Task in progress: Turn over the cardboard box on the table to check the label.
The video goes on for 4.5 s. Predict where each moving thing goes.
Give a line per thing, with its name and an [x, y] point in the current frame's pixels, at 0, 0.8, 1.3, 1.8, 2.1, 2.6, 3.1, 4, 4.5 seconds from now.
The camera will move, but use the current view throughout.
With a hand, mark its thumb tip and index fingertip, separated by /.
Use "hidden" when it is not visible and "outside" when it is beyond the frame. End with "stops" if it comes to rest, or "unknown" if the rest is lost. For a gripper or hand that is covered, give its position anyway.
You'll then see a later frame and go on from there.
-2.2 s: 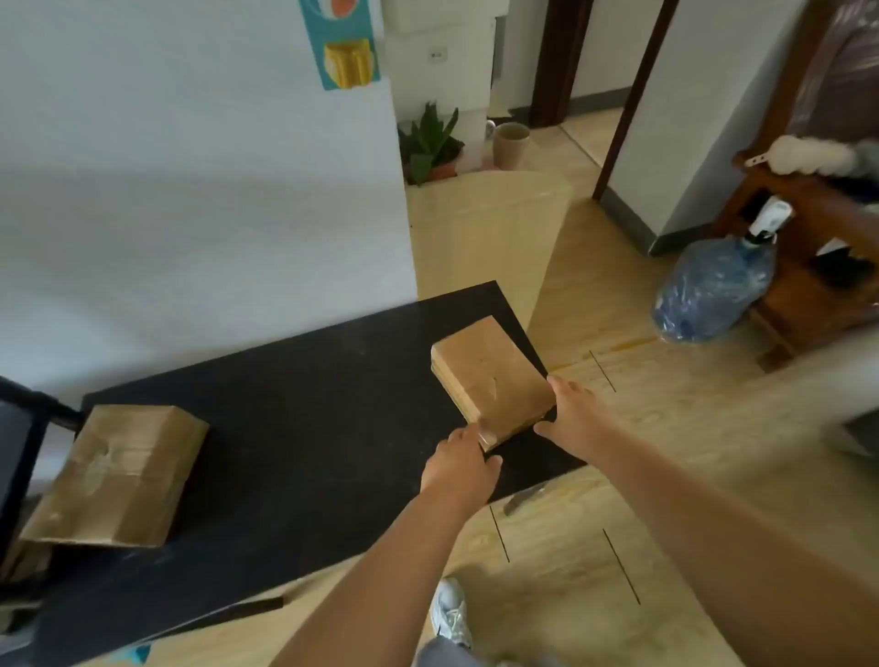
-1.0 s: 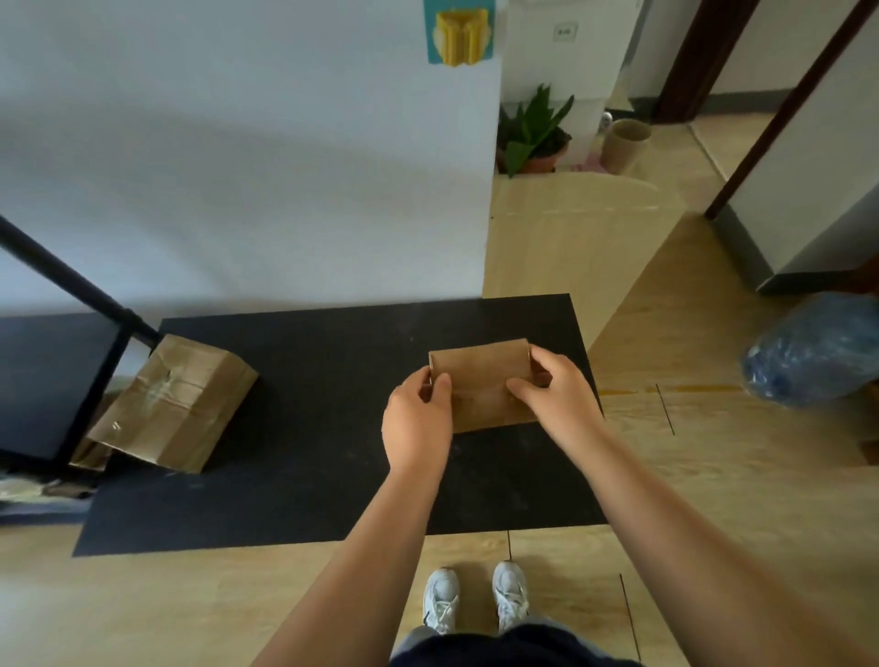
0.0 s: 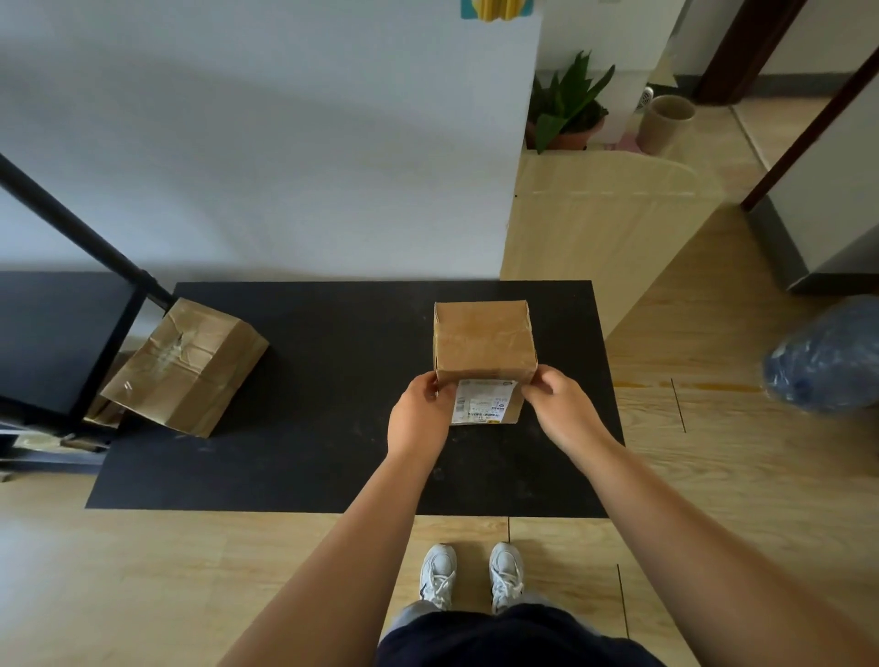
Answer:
brown cardboard box with shipping label: [482, 359] [467, 396] [474, 383] [469, 390] [474, 392] [481, 406] [476, 409] [487, 371] [484, 304]
left hand: [449, 378]/[443, 374] [420, 408]/[428, 360] [448, 406]/[441, 371] [444, 397]/[443, 377] [432, 388]/[435, 338] [450, 402]/[425, 389] [452, 416]/[429, 424] [454, 365]/[430, 357] [444, 312]/[423, 292]
right hand: [525, 378]/[518, 368] [499, 396]/[509, 359] [511, 403]/[516, 371] [507, 424]/[497, 397] [512, 424]/[498, 400] [519, 418]/[530, 408] [505, 415]/[521, 400] [505, 379]/[527, 370] [524, 308]/[537, 290]

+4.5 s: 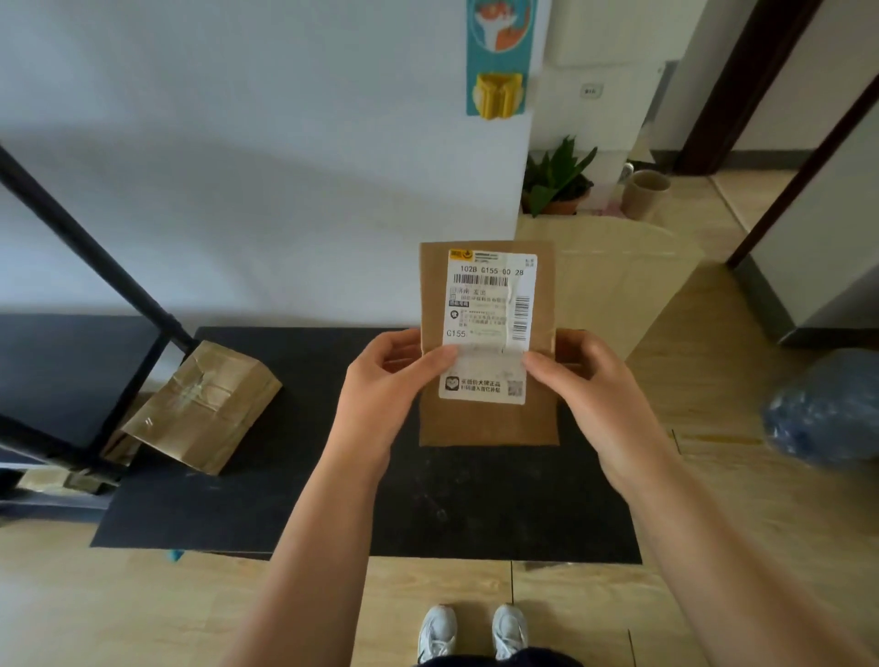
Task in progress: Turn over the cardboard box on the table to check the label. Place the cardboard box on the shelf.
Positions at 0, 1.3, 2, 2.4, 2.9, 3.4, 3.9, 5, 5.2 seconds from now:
brown cardboard box with shipping label: [488, 344] [497, 316] [436, 341] [290, 402] outside outside outside outside outside
left hand: [453, 351]/[434, 334] [450, 317]/[443, 313] [383, 365]/[374, 361] [159, 479]/[174, 468] outside outside outside outside outside
right hand: [522, 348]/[533, 334] [552, 326]/[548, 306] [484, 346]/[474, 331] [281, 433]/[291, 404] outside outside outside outside outside

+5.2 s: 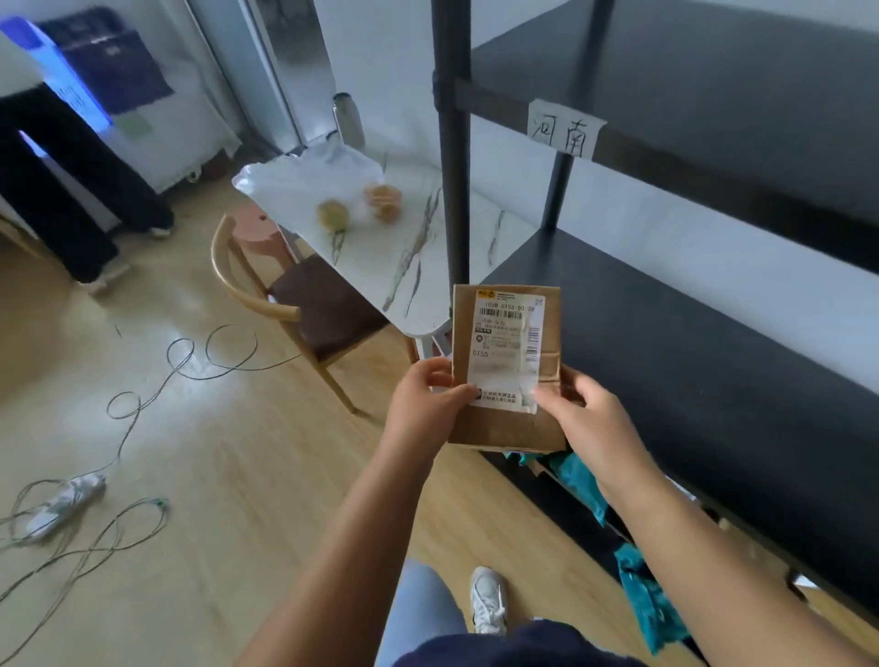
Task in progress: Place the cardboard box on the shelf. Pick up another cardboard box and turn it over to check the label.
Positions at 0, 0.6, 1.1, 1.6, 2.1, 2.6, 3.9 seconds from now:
brown cardboard box with shipping label: [505, 367] [543, 325] [573, 301] [571, 293] [566, 295] [566, 295] hidden
left hand: [473, 382]/[458, 364] [497, 293]/[501, 278] [512, 283]/[527, 273] [505, 286]/[527, 259] [610, 410]/[650, 382] outside outside
right hand: [533, 383]/[537, 368] [537, 326]/[557, 321] [560, 314]/[582, 311] [565, 322]/[601, 315] [653, 473]/[687, 473] outside unknown

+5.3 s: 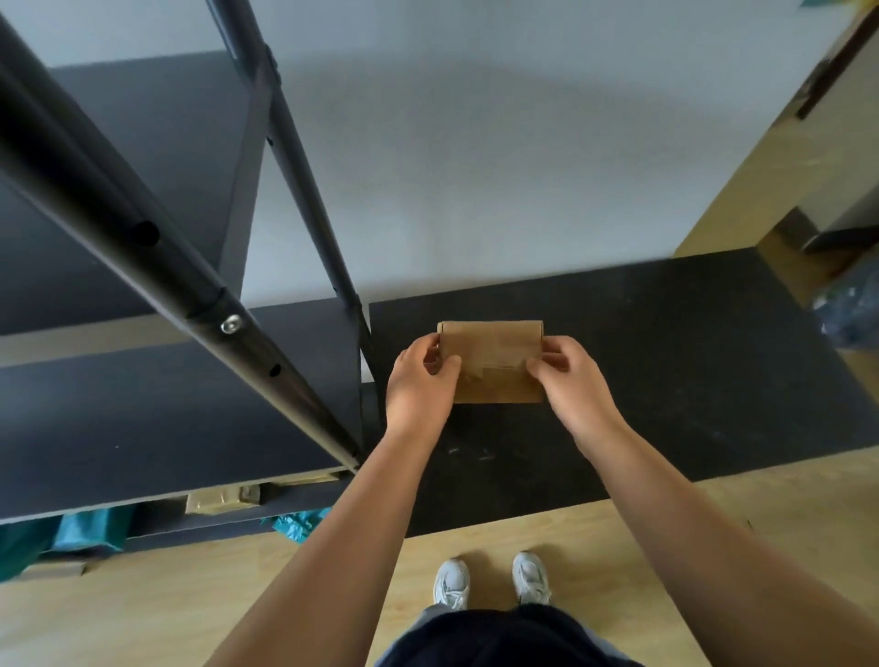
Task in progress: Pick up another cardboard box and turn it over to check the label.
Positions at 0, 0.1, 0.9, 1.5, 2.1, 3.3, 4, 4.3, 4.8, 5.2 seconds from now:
taped cardboard box with shipping label: [490, 362] [501, 351] [508, 366] [505, 392] [503, 393] [520, 399] [522, 412] [536, 392] [556, 355] [557, 341]
left hand: [452, 352]/[436, 330] [461, 344]/[443, 326] [474, 385]/[468, 372] [470, 404]/[475, 392] [462, 408]/[469, 364] [489, 411]/[476, 383] [508, 429]/[485, 416] [513, 403]/[473, 392] [533, 364]/[499, 352] [530, 349]/[497, 336]
right hand: [529, 355]/[536, 337] [542, 340]/[547, 321] [540, 393]/[544, 368] [535, 379]/[533, 357] [539, 374]/[539, 347] [559, 419]/[562, 400] [553, 428]/[562, 420] [570, 411]/[579, 389] [617, 354]/[609, 336] [628, 350]/[620, 323]

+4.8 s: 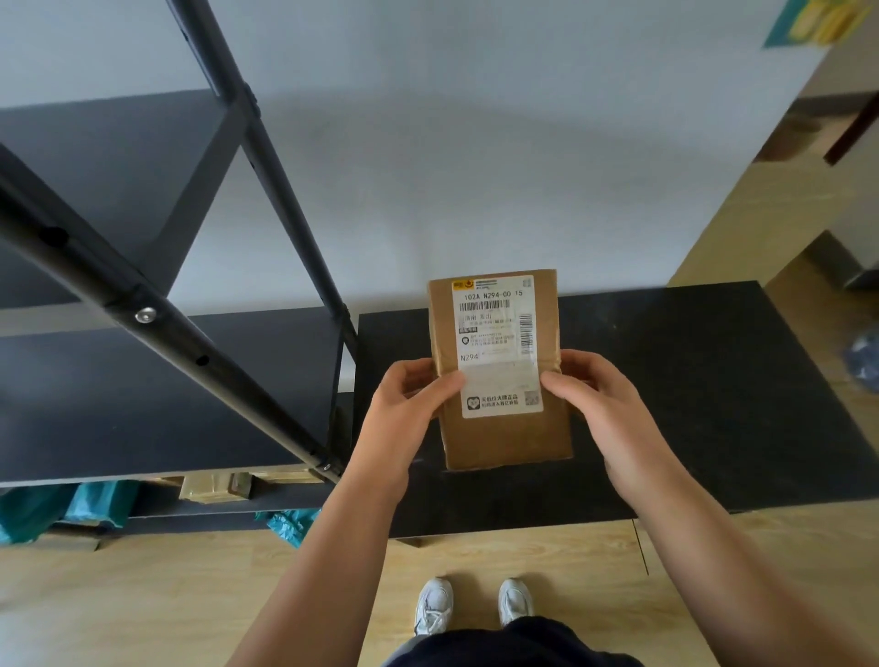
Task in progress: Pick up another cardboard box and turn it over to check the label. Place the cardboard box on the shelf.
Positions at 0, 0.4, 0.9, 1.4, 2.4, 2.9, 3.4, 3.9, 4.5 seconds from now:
taped cardboard box with shipping label: [500, 370] [495, 356] [486, 378] [354, 514] outside outside outside outside outside
left hand: [460, 375]/[440, 362] [449, 359]/[430, 346] [445, 384]/[420, 369] [305, 537]/[280, 525] outside outside outside outside outside
right hand: [541, 371]/[543, 354] [542, 367]/[543, 341] [525, 380]/[528, 355] [397, 511]/[402, 479] outside outside outside outside outside

